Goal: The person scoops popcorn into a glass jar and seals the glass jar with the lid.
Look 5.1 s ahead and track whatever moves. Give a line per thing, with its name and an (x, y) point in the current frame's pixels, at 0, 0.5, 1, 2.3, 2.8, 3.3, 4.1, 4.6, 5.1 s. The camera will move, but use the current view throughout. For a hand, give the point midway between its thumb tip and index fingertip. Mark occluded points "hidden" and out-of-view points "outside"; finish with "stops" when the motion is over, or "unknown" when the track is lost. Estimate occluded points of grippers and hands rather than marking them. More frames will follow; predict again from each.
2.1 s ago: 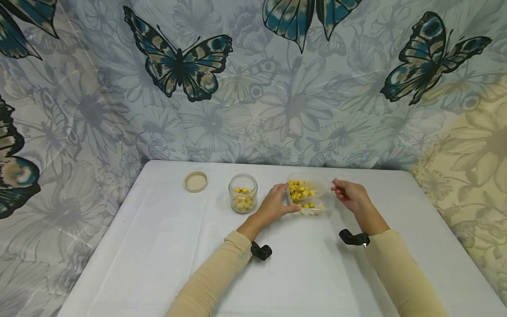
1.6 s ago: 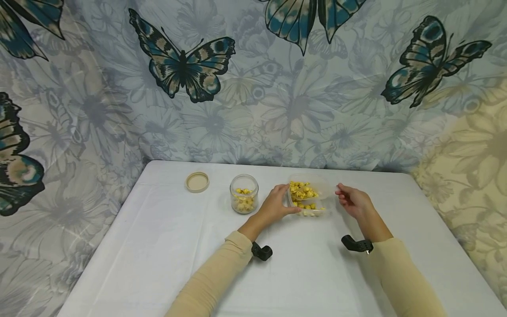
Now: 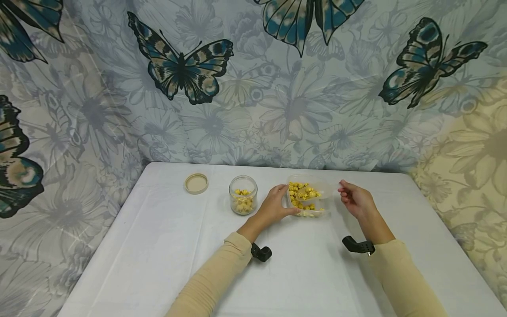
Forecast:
translucent plastic scoop: (319, 190) (320, 190) (319, 189) (308, 176) (297, 172) (287, 171) (277, 173) stops
right hand: (349, 182) (349, 181) (349, 180) (342, 168) (330, 163) (320, 162) (309, 165) stops

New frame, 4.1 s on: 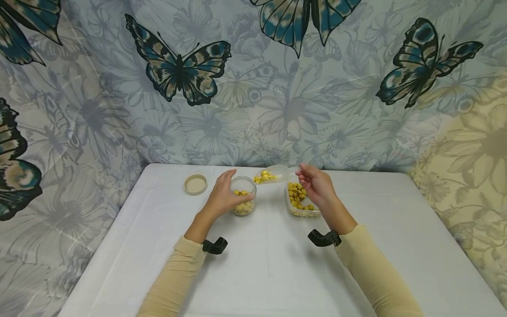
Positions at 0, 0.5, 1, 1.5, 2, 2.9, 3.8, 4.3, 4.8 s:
right hand: (307, 165) (304, 166) (304, 163) (297, 156) (297, 155) (296, 160) stops

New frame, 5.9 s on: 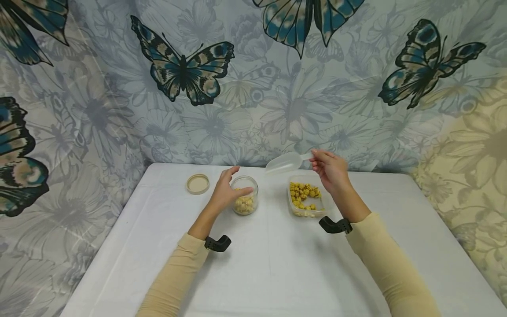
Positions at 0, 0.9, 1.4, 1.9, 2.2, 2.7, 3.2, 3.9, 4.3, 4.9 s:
translucent plastic scoop: (288, 162) (301, 163) (313, 163) (324, 167) (326, 171) (327, 176) (322, 181) (316, 188) (314, 194) (316, 195)
left hand: (252, 177) (268, 175) (284, 181) (299, 189) (301, 192) (302, 197) stops
right hand: (319, 150) (334, 149) (346, 148) (353, 153) (353, 156) (351, 160) (344, 163) (340, 175) (339, 184) (340, 188)

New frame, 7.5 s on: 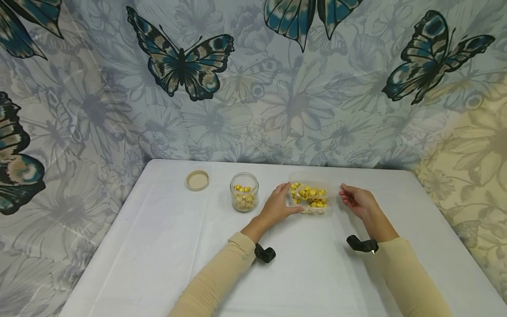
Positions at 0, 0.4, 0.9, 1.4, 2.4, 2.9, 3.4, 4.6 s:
translucent plastic scoop: (320, 192) (319, 192) (319, 191) (320, 190) (320, 184) (316, 179) (311, 175) (295, 172)
right hand: (349, 186) (349, 186) (349, 185) (349, 184) (351, 178) (349, 172) (345, 168) (327, 161)

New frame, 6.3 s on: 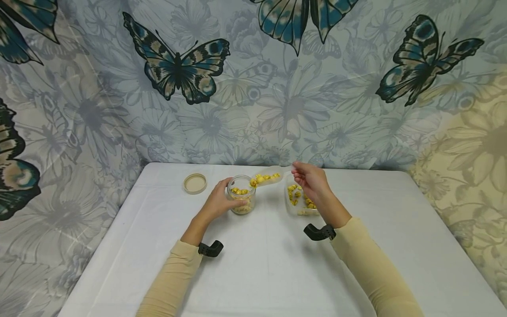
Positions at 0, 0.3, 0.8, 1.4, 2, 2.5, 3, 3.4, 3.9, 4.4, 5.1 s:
translucent plastic scoop: (271, 175) (267, 172) (263, 169) (265, 170) (265, 170) (266, 170) (268, 168) (275, 165) (283, 164) (288, 163) (299, 163)
right hand: (300, 163) (295, 158) (288, 152) (292, 153) (292, 154) (293, 152) (296, 151) (304, 148) (313, 146) (316, 146) (328, 145)

